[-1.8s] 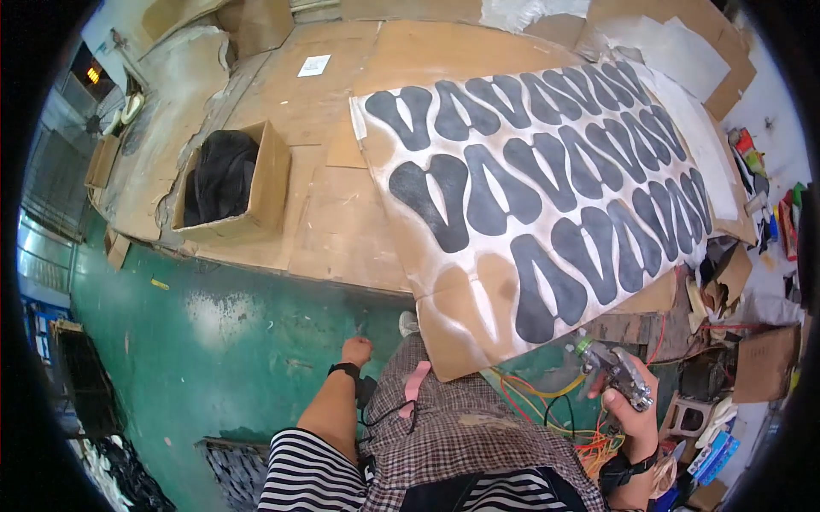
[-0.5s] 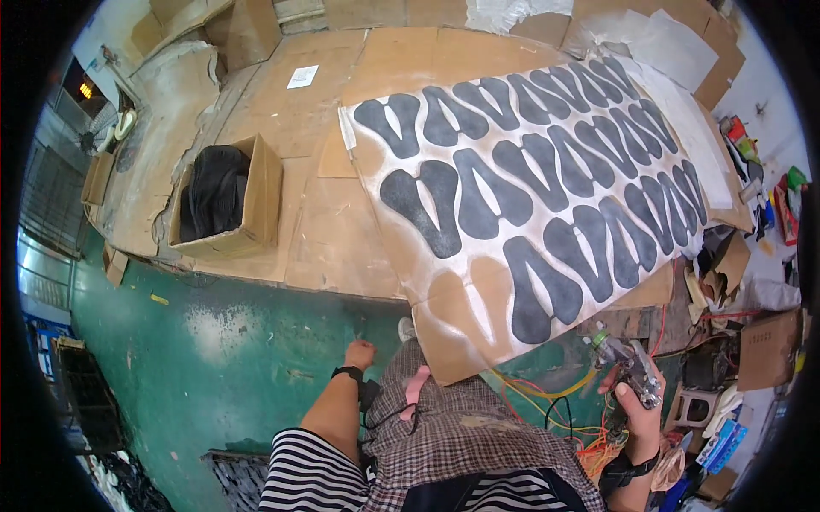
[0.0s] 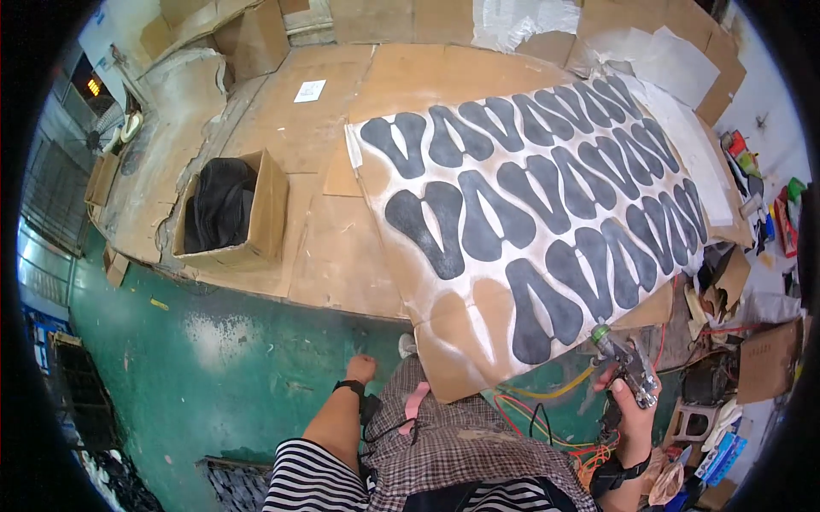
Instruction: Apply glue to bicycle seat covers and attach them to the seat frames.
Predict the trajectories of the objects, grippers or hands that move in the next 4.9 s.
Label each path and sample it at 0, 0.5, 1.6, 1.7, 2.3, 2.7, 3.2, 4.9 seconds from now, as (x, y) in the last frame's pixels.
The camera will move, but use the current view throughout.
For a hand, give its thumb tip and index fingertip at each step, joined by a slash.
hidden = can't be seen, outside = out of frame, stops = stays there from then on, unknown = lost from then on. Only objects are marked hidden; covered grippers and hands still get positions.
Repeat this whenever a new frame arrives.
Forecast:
metal spray gun with green nozzle: (630, 362) (619, 349) (596, 336) (600, 331) (613, 365) (603, 368) (620, 334) (584, 363)
black V-shaped seat cover piece: hidden hidden (223, 192) (223, 194) (223, 195) (222, 197) (224, 196) (210, 204)
left hand: (374, 362)/(372, 365) (369, 358)/(368, 360) (231, 225)/(228, 223) (229, 226)/(225, 226) (214, 223)/(211, 225) (231, 235)/(225, 232) (226, 228)/(216, 219) (169, 171)/(174, 167)
right hand: (616, 384)/(617, 354) (607, 370)/(607, 343) (586, 358)/(588, 325) (589, 352)/(591, 321) (602, 388)/(604, 354) (592, 390)/(595, 357) (608, 352)/(611, 325) (574, 381)/(575, 347)

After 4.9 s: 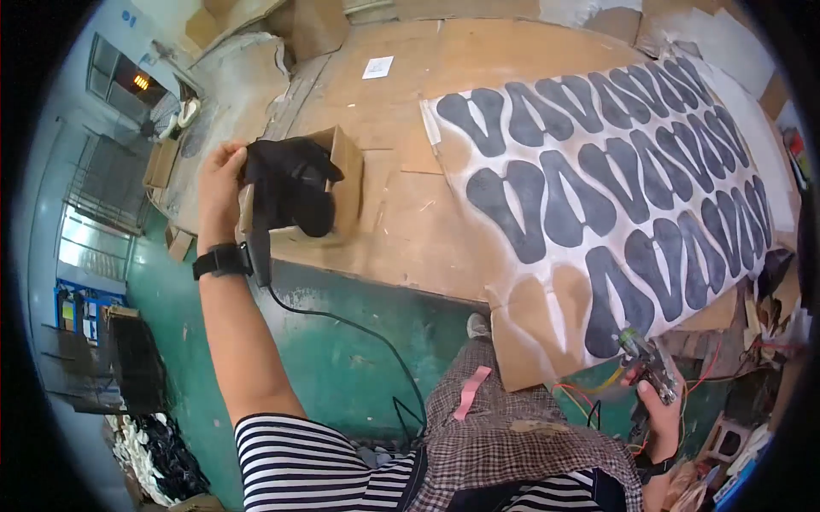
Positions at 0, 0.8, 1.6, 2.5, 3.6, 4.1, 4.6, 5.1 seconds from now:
metal spray gun with green nozzle: (652, 364) (641, 417) (638, 427) (665, 393) (675, 439) (668, 453) (674, 458) (676, 459)
black V-shaped seat cover piece: (284, 183) (504, 224) (542, 340) (559, 312) stops
left hand: (238, 153)/(242, 149) (484, 217)/(478, 201) (531, 296)/(533, 287) (549, 276)/(550, 268) (555, 360)/(560, 335) (552, 360)/(559, 333) (549, 368)/(557, 344) (554, 388)/(561, 363)
right hand: (642, 381)/(646, 346) (630, 432)/(642, 399) (627, 440)/(635, 412) (656, 404)/(657, 377) (662, 450)/(674, 418) (658, 470)/(668, 436) (665, 474)/(678, 440) (664, 475)/(676, 440)

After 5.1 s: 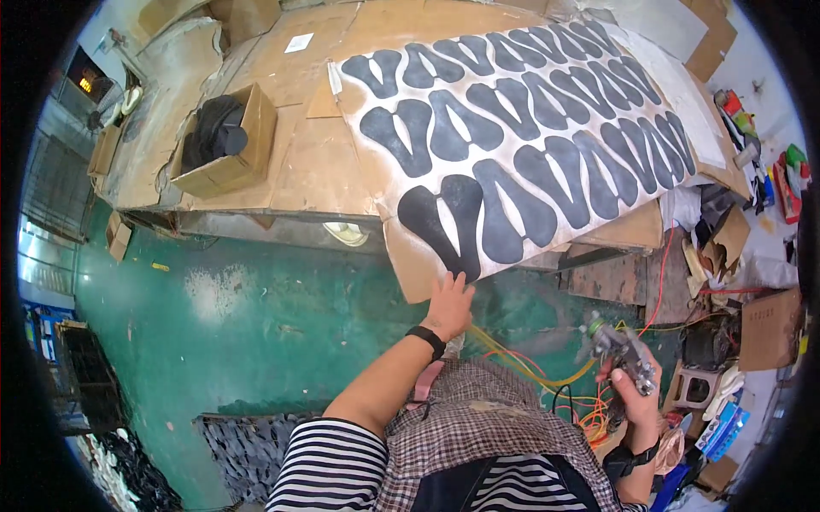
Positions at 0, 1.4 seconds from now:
metal spray gun with green nozzle: (624, 355) (623, 373)
black V-shaped seat cover piece: (446, 225) (490, 245)
left hand: (467, 313)/(469, 287) outside
right hand: (614, 373)/(617, 335) (609, 397)/(614, 360)

